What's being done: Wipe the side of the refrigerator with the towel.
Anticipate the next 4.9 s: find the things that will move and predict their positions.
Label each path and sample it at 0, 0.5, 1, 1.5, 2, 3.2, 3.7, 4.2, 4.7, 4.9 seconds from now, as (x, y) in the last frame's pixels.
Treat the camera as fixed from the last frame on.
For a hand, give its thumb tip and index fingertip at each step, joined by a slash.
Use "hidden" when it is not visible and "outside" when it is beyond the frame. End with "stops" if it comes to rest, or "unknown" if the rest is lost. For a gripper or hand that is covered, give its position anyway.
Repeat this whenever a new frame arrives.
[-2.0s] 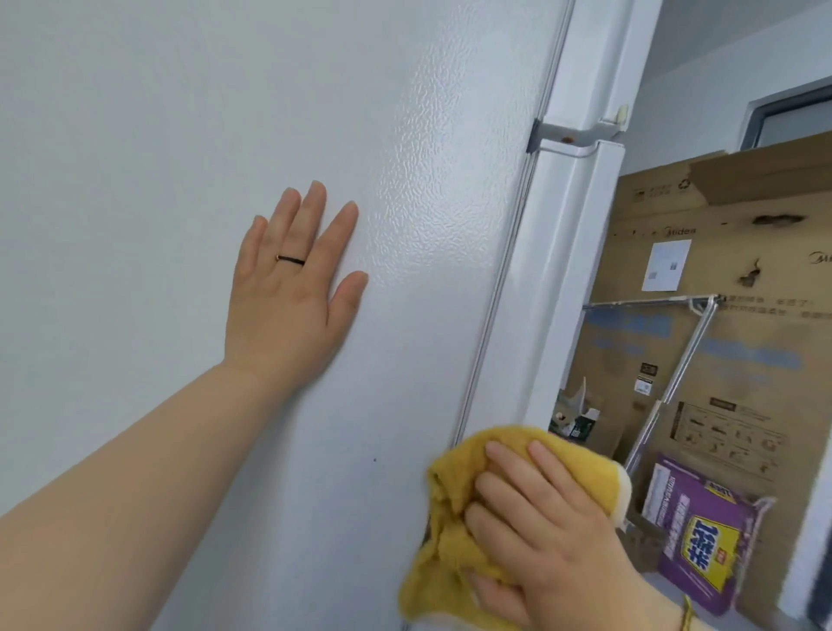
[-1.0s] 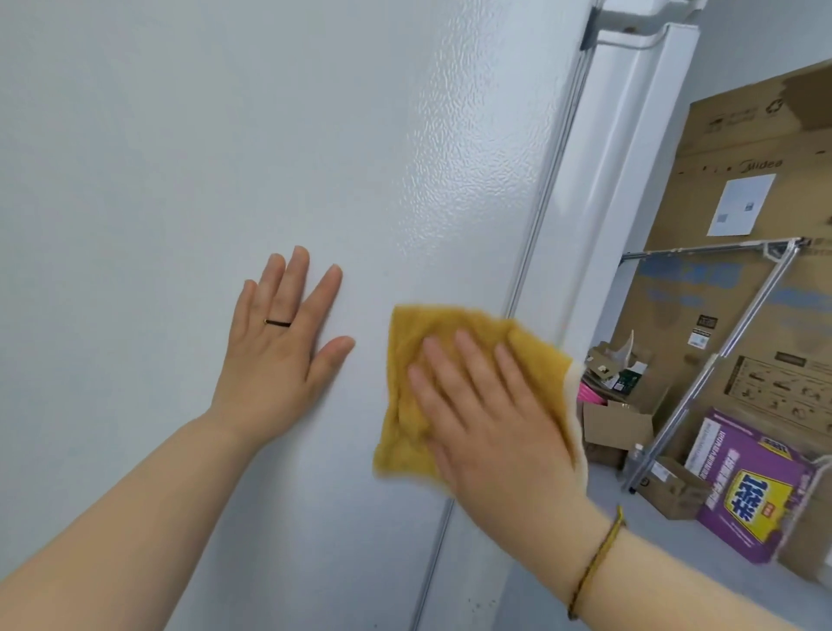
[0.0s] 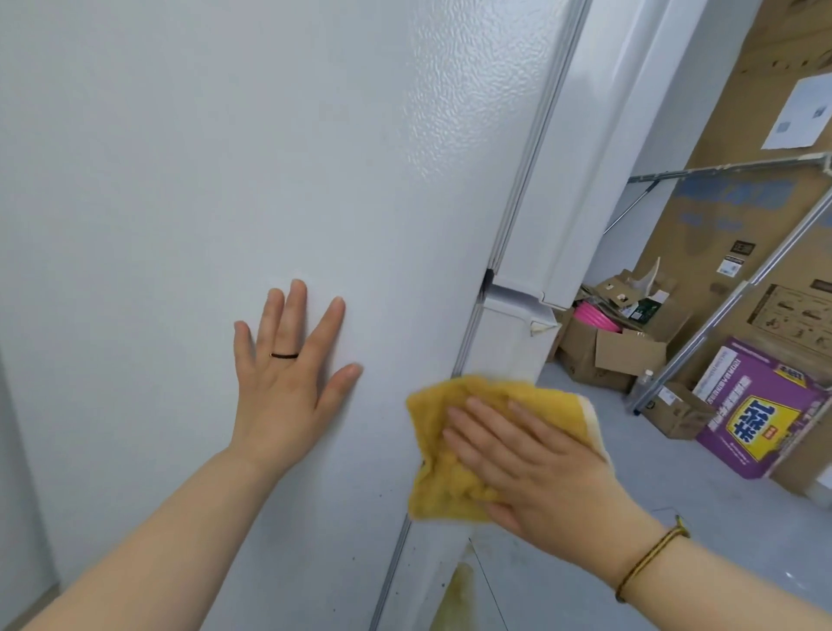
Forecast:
yellow towel with white trim: (497, 449) (450, 556) (393, 442) (450, 400) (481, 486) outside outside outside outside (351, 621)
left hand: (353, 354)/(333, 299) (352, 399)/(330, 339) (312, 399)/(303, 354) (312, 411)/(292, 354) (328, 440)/(304, 386) (315, 594)/(304, 556) (309, 615)/(303, 574) (304, 611)/(305, 552) (303, 614)/(298, 571) (290, 627)/(283, 561)
right hand: (473, 465)/(458, 398) (434, 573)/(425, 545) (376, 472)/(356, 417) (401, 424)/(400, 362) (447, 519)/(437, 468) outside outside outside outside (340, 620)/(324, 573)

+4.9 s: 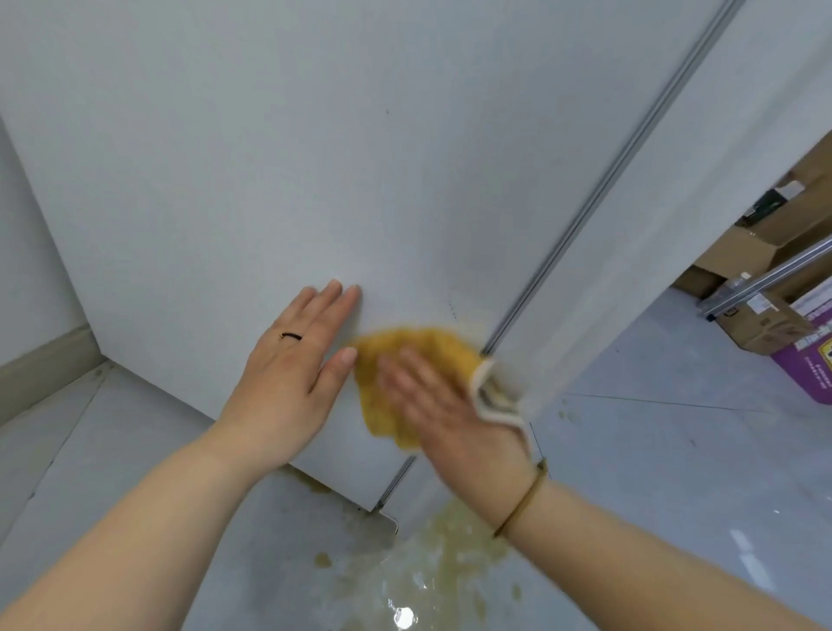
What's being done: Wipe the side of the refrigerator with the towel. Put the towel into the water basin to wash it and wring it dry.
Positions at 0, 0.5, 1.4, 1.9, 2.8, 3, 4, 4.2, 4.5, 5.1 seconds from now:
yellow towel with white trim: (429, 388) (428, 413) (403, 218) hidden hidden hidden hidden hidden hidden hidden
left hand: (360, 353)/(352, 278) (329, 332)/(321, 283) (340, 113)/(327, 98) unknown
right hand: (415, 381)/(395, 330) (432, 436)/(399, 386) (449, 56)/(368, 85) unknown

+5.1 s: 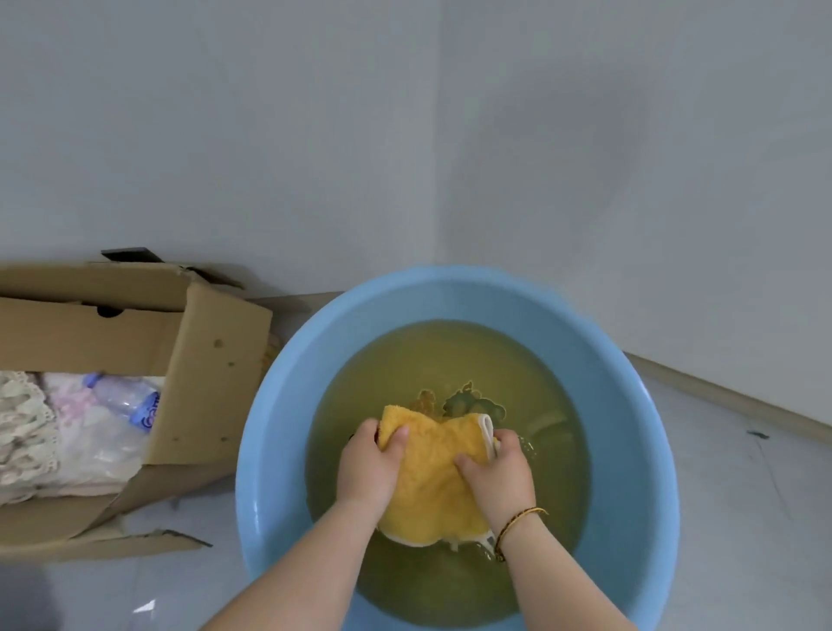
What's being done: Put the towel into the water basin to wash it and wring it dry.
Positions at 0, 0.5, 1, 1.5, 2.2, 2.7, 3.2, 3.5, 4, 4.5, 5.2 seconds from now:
yellow towel with white trim: (433, 476) (434, 476) (461, 433) (435, 472) (436, 472) (446, 444) (439, 464) (444, 484) (477, 467) (432, 448) (466, 459)
left hand: (402, 416)/(394, 427) (403, 407)/(392, 409) (435, 392)/(456, 424) (430, 415)/(423, 426) (438, 416)/(450, 428) (419, 379)/(440, 394) (480, 423)/(481, 401) (475, 543)/(473, 498) (461, 456)/(468, 424) (432, 361)/(455, 398) (501, 352)/(486, 361)
right hand: (459, 450)/(480, 432) (464, 450)/(459, 451) (461, 411)/(449, 435) (464, 452)/(464, 456) (460, 454)/(454, 428) (396, 493)/(498, 408) (452, 473)/(464, 441) (481, 491)/(467, 445) (456, 497)/(468, 483) (499, 421)/(466, 413) (422, 527)/(433, 509)

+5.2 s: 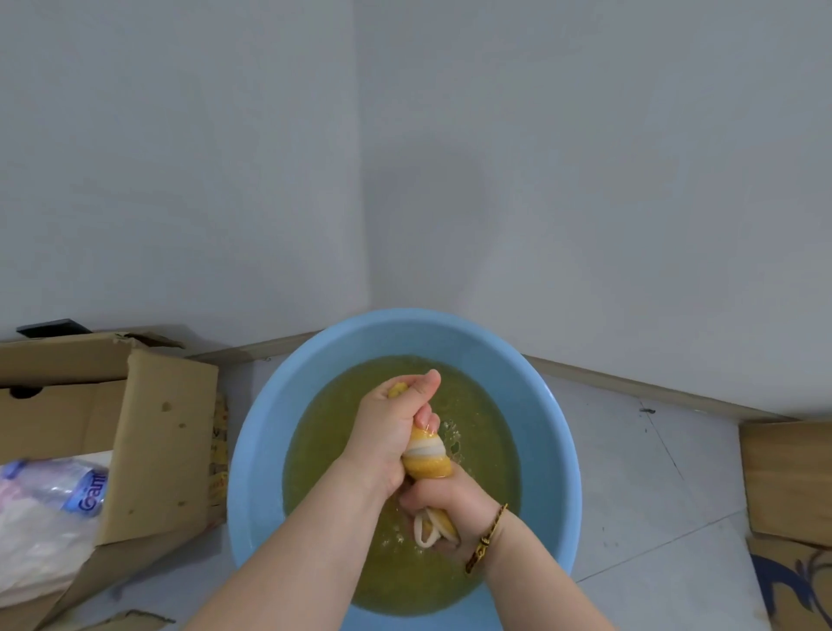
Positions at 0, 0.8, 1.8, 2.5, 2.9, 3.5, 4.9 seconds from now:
yellow towel with white trim: (425, 455) (427, 461) (495, 447) (577, 507) (639, 465) (644, 485) (554, 466)
left hand: (439, 374)/(429, 382) (453, 396)/(433, 424) (477, 393)/(507, 397) (685, 470)/(585, 395) (583, 412)/(619, 404) (504, 397)/(508, 390) (536, 449)/(502, 404)
right hand: (400, 512)/(406, 498) (419, 514)/(434, 479) (458, 484)/(466, 470) (591, 440)/(596, 453) (690, 418)/(695, 437) (799, 440)/(760, 436) (590, 440)/(589, 416)

